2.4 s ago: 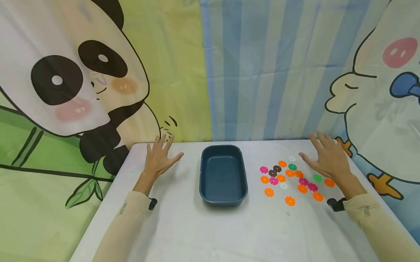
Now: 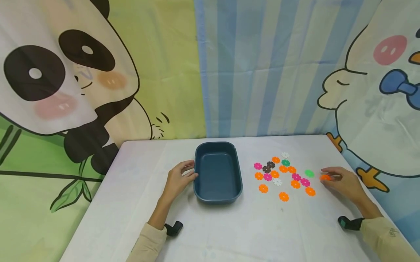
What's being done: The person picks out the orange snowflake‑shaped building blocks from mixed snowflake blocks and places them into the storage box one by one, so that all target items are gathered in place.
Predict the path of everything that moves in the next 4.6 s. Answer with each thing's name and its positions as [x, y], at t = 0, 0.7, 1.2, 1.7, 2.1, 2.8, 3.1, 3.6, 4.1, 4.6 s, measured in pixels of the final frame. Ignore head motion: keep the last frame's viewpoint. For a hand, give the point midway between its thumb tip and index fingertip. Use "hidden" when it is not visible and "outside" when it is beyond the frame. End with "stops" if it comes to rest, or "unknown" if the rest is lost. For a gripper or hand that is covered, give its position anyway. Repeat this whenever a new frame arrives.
orange snowflake block: [325, 178] [328, 181] [309, 163] [254, 139] [221, 135] [204, 148] [204, 154] [204, 158] stops
right hand: [322, 176] [326, 182] [307, 163] [253, 141] [220, 135] [202, 149] [203, 153] [202, 157] [202, 158] [208, 145]

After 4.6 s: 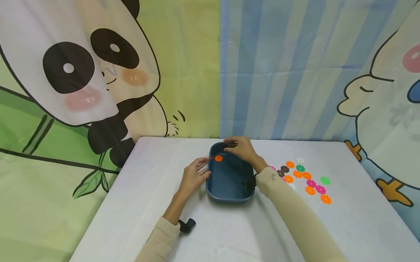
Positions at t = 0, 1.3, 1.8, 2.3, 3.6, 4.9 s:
orange snowflake block: [290, 164] [290, 164] [290, 164] [290, 164] [285, 157] [217, 149]
right hand: [223, 145] [289, 163] [289, 164] [289, 164] [283, 158] [215, 150]

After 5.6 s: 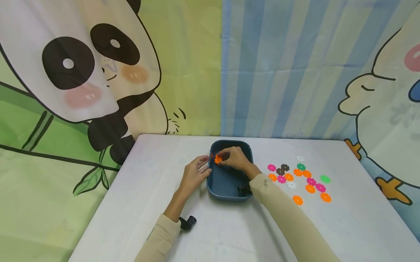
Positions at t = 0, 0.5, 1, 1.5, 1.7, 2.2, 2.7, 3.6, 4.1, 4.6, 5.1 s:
orange snowflake block: [306, 174] [306, 174] [306, 174] [306, 174] [306, 174] [306, 174] [307, 173] [308, 173] [301, 164] [263, 153] [232, 157]
right hand: [216, 160] [216, 164] [216, 162] [227, 142] [245, 139] [285, 156] [296, 171] [305, 173] [298, 164] [261, 153] [228, 157]

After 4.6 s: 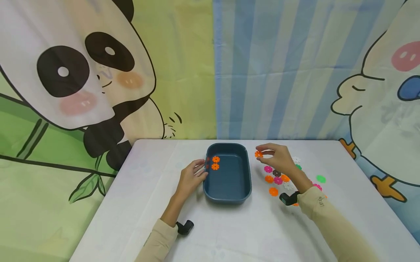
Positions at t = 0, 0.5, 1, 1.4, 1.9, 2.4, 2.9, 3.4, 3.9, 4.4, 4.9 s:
orange snowflake block: [259, 154] [228, 159] [214, 167] [213, 172] stops
right hand: [256, 155] [224, 159] [210, 166] [210, 171] [209, 173] [209, 173] [209, 169] [247, 155] [288, 171] [291, 174] [291, 173]

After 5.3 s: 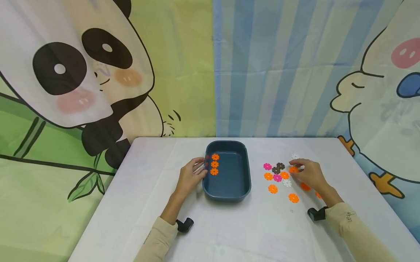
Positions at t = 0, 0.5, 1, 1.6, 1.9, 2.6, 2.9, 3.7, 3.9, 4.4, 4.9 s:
orange snowflake block: [293, 170] [296, 173] [286, 166] [249, 160] [231, 163] [213, 174] [213, 176] [213, 180] stops
right hand: [290, 170] [294, 174] [284, 167] [248, 161] [229, 163] [210, 174] [210, 177] [210, 179] [211, 175] [240, 159] [274, 168]

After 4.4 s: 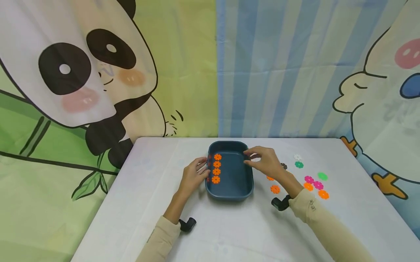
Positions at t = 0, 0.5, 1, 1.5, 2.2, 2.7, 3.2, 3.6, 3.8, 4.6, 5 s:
orange snowflake block: [287, 175] [287, 175] [287, 175] [287, 174] [289, 173] [288, 173] [273, 165] [250, 163] [237, 167] [215, 184] [215, 188]
right hand: [243, 159] [276, 168] [285, 175] [284, 174] [286, 174] [287, 173] [274, 163] [250, 162] [237, 165] [214, 183] [215, 187]

